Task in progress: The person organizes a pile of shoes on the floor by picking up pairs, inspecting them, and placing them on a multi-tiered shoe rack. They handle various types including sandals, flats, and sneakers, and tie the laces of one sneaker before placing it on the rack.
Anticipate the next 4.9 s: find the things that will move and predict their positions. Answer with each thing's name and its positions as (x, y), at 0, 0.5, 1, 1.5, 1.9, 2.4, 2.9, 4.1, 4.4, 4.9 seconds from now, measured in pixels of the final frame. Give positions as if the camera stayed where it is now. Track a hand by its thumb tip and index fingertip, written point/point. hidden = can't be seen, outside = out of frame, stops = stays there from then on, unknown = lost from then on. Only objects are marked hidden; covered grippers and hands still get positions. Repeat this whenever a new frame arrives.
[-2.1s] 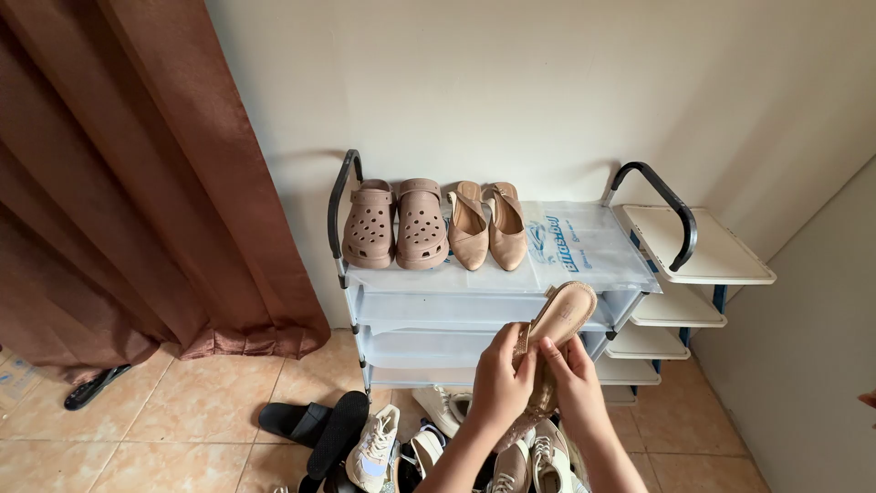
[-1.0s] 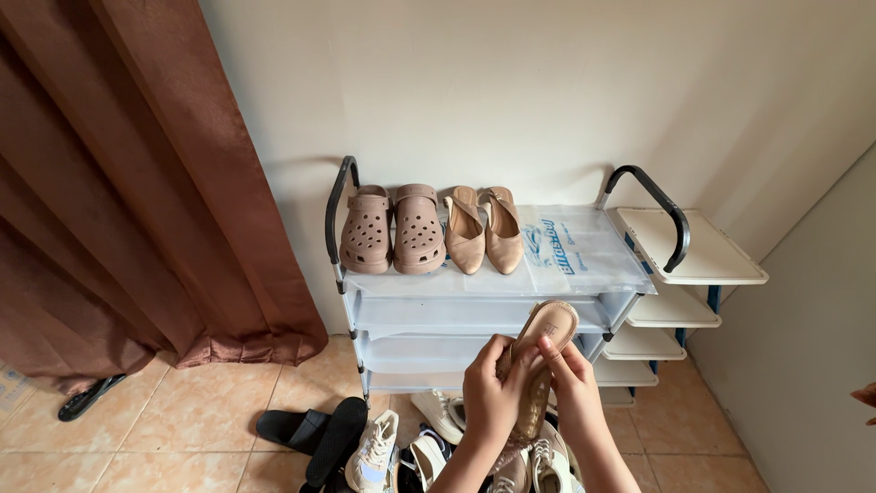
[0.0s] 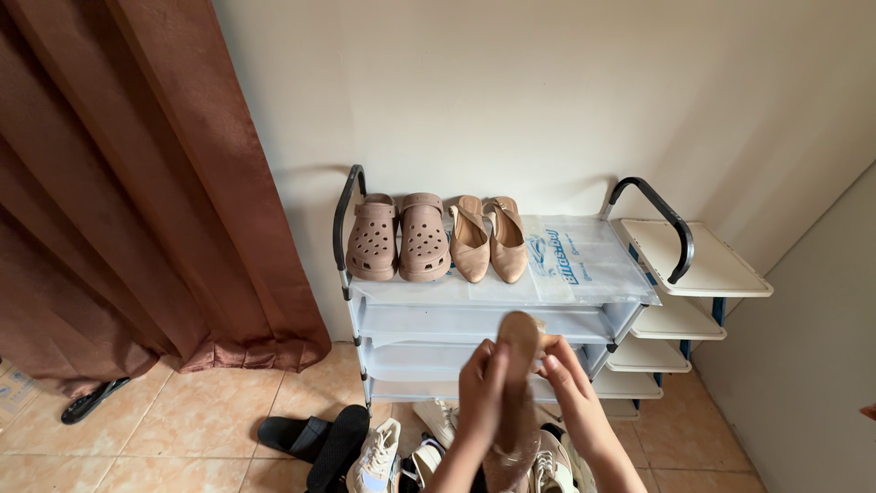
gold glittery heeled mule: (516, 397) (485, 415) (484, 417) (515, 414) (512, 406) (526, 377) (463, 361) (478, 345) (491, 331) (516, 333)
left hand: (502, 342)/(512, 365) (483, 341)/(500, 387) (479, 344)/(505, 390) (491, 346)/(507, 356) (517, 362)/(520, 347) (522, 381)/(507, 391) (428, 331)/(446, 328) (421, 318)/(490, 313) (438, 307)/(492, 301) (477, 314)/(521, 313)
right hand: (550, 358)/(532, 341) (532, 363)/(526, 362) (532, 369)/(521, 371) (555, 353)/(545, 366) (552, 350)/(551, 361) (550, 346)/(554, 349) (529, 379)/(525, 381) (495, 402)/(539, 339) (494, 390)/(504, 347) (518, 395)/(520, 361)

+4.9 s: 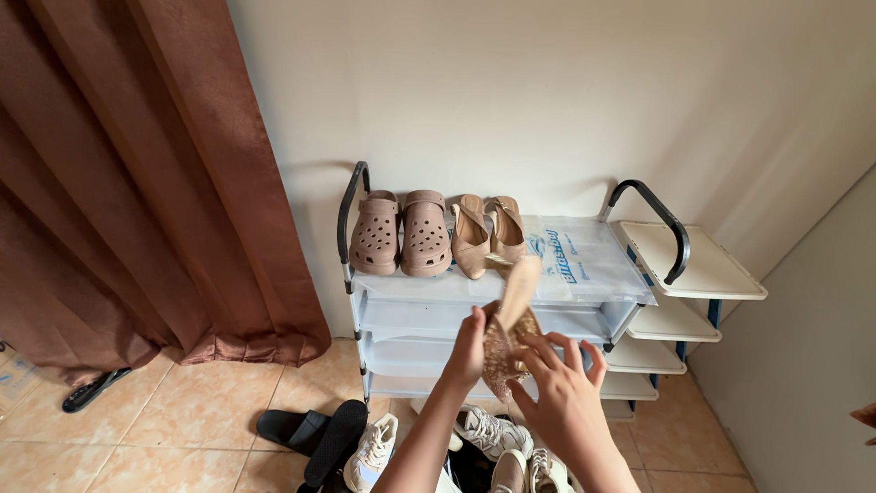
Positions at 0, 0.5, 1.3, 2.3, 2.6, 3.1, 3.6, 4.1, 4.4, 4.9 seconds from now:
gold glittery heeled mule: (511, 326) (527, 319) (529, 329) (545, 388) (545, 381) (545, 358) (499, 326) (520, 328) (549, 280) (545, 235)
left hand: (473, 307)/(516, 308) (491, 298)/(536, 303) (472, 304)/(521, 308) (490, 326)/(545, 345) (482, 328)/(532, 338) (471, 331)/(516, 332) (479, 328)/(523, 332) (491, 334)/(536, 337) (512, 293)/(529, 296) (545, 267)/(538, 259)
right hand: (511, 384)/(514, 352) (532, 378)/(527, 365) (517, 385)/(517, 370) (487, 403)/(500, 382) (483, 402)/(499, 379) (503, 391)/(501, 374) (541, 402)/(544, 366) (529, 403)/(524, 386) (565, 340)/(556, 332) (553, 266)/(550, 270)

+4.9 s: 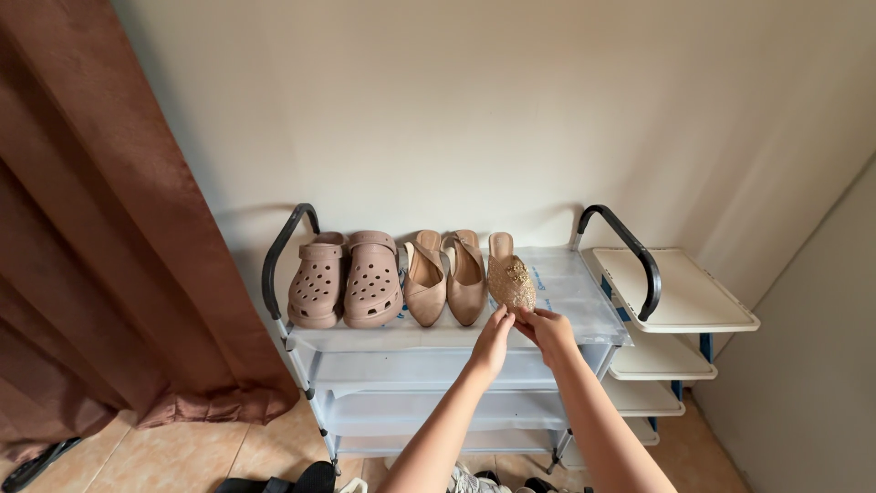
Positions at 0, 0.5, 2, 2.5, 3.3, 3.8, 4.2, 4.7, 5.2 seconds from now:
silver sparkly slingback heel: hidden hidden hidden outside outside outside (438, 448) (517, 447) (494, 445)
left hand: (510, 312)/(506, 302) (512, 314)/(518, 307) outside outside outside outside/(367, 490) (414, 418)/(437, 417) (458, 435)/(486, 422) (484, 462)/(468, 426)
right hand: (524, 308)/(523, 311) (516, 307)/(528, 297) outside outside outside outside (489, 485)/(487, 467) outside/(534, 437) outside/(515, 450)

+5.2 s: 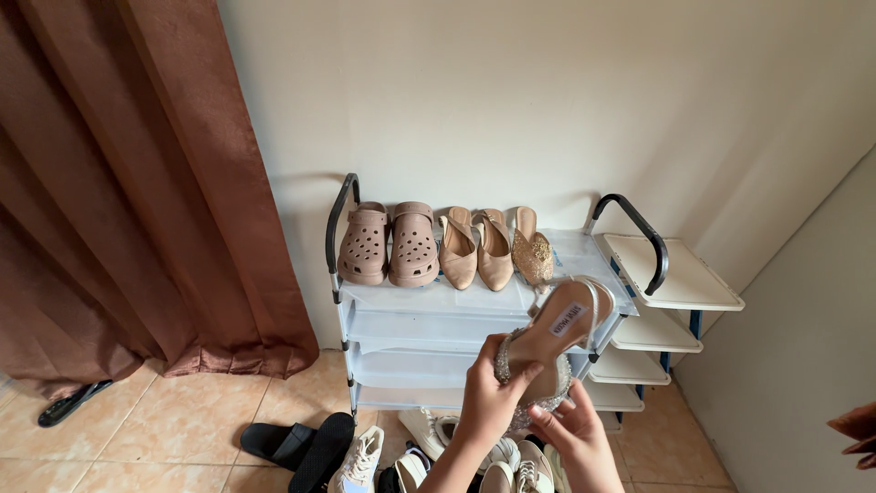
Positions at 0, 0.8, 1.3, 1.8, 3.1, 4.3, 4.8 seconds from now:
silver sparkly slingback heel: (550, 345) (556, 344) (513, 337) (544, 333) (394, 413) outside outside
left hand: (536, 363)/(521, 340) (522, 373)/(524, 324) (538, 355)/(536, 311) (526, 329)/(575, 317) (411, 401)/(378, 403) outside outside/(364, 481)
right hand: (537, 409)/(547, 369) (544, 405)/(554, 365) (506, 433)/(546, 382) (503, 442)/(540, 389) (427, 423)/(428, 408) outside (500, 486)/(504, 463)

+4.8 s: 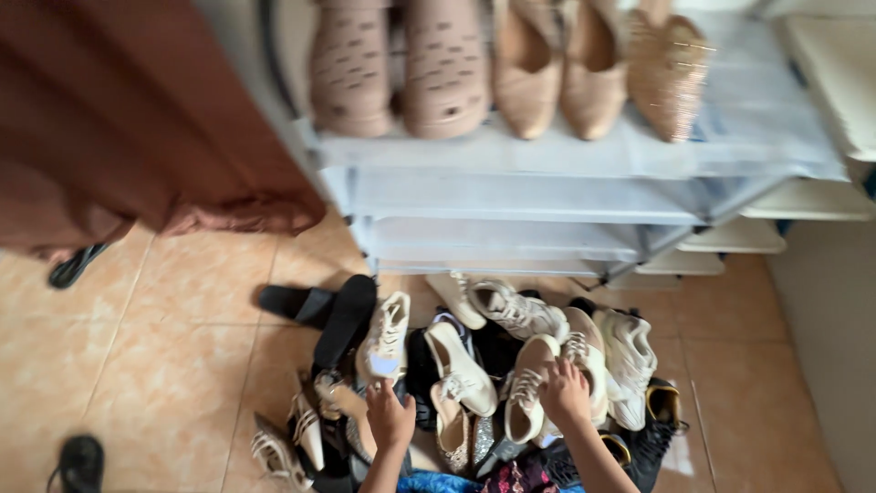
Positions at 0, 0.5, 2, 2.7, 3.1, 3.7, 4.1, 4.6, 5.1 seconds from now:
tan lace-up sneaker: (584, 359) (584, 359) (604, 296) (640, 293) (581, 305) (367, 406) (332, 403) (317, 406) (317, 406)
left hand: (407, 394)/(389, 379) (509, 383)/(495, 371) (569, 330)/(569, 300) (577, 323)/(582, 283) (535, 333)/(539, 299) (355, 398)/(348, 392) (360, 406)/(329, 393) (403, 426)/(384, 416) (470, 424)/(454, 412)
right hand: (542, 381)/(548, 357) (632, 409)/(642, 389) (596, 351)/(637, 313) (631, 387)/(684, 342) (574, 373)/(630, 314) (515, 432)/(531, 435) (503, 436)/(510, 426) (525, 378)/(563, 363) (545, 395)/(553, 382)

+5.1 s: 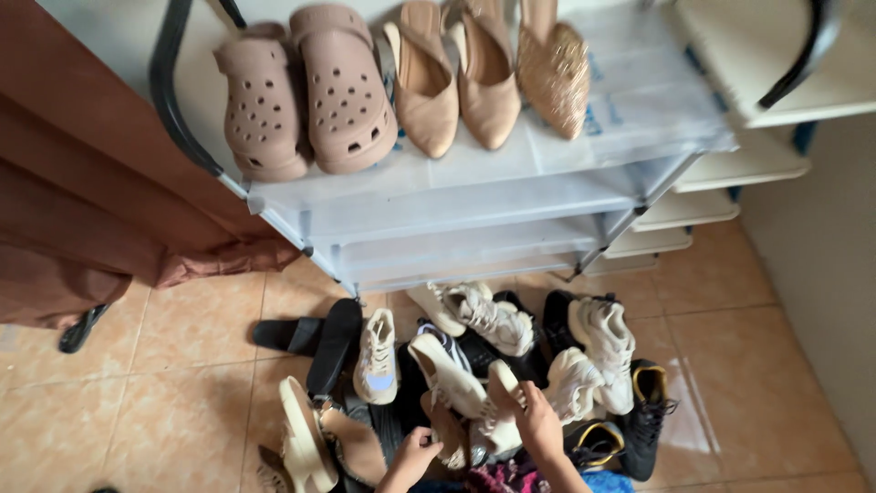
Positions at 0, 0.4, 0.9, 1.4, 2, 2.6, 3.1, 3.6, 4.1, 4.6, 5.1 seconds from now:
tan lace-up sneaker: (501, 411) (482, 357) (513, 268) (496, 230) (645, 231) (591, 319) (562, 329) (550, 329) (382, 386) (341, 394) (341, 405)
left hand: (447, 437)/(433, 426) (447, 341)/(467, 335) (478, 263)/(500, 260) (448, 224)/(497, 213) (583, 253)/(582, 231) (564, 320)/(568, 319) (537, 313)/(534, 305) (509, 315)/(524, 315) (387, 390)/(359, 392) (365, 433)/(362, 434) (404, 432)/(388, 444)
right hand: (511, 399)/(519, 386) (533, 327)/(518, 320) (557, 293)/(543, 255) (504, 351)/(523, 283) (615, 317)/(637, 288) (582, 367)/(588, 354) (552, 414)/(592, 378) (529, 403)/(589, 375) (419, 404)/(426, 398) (365, 452)/(377, 430) (490, 433)/(498, 416)

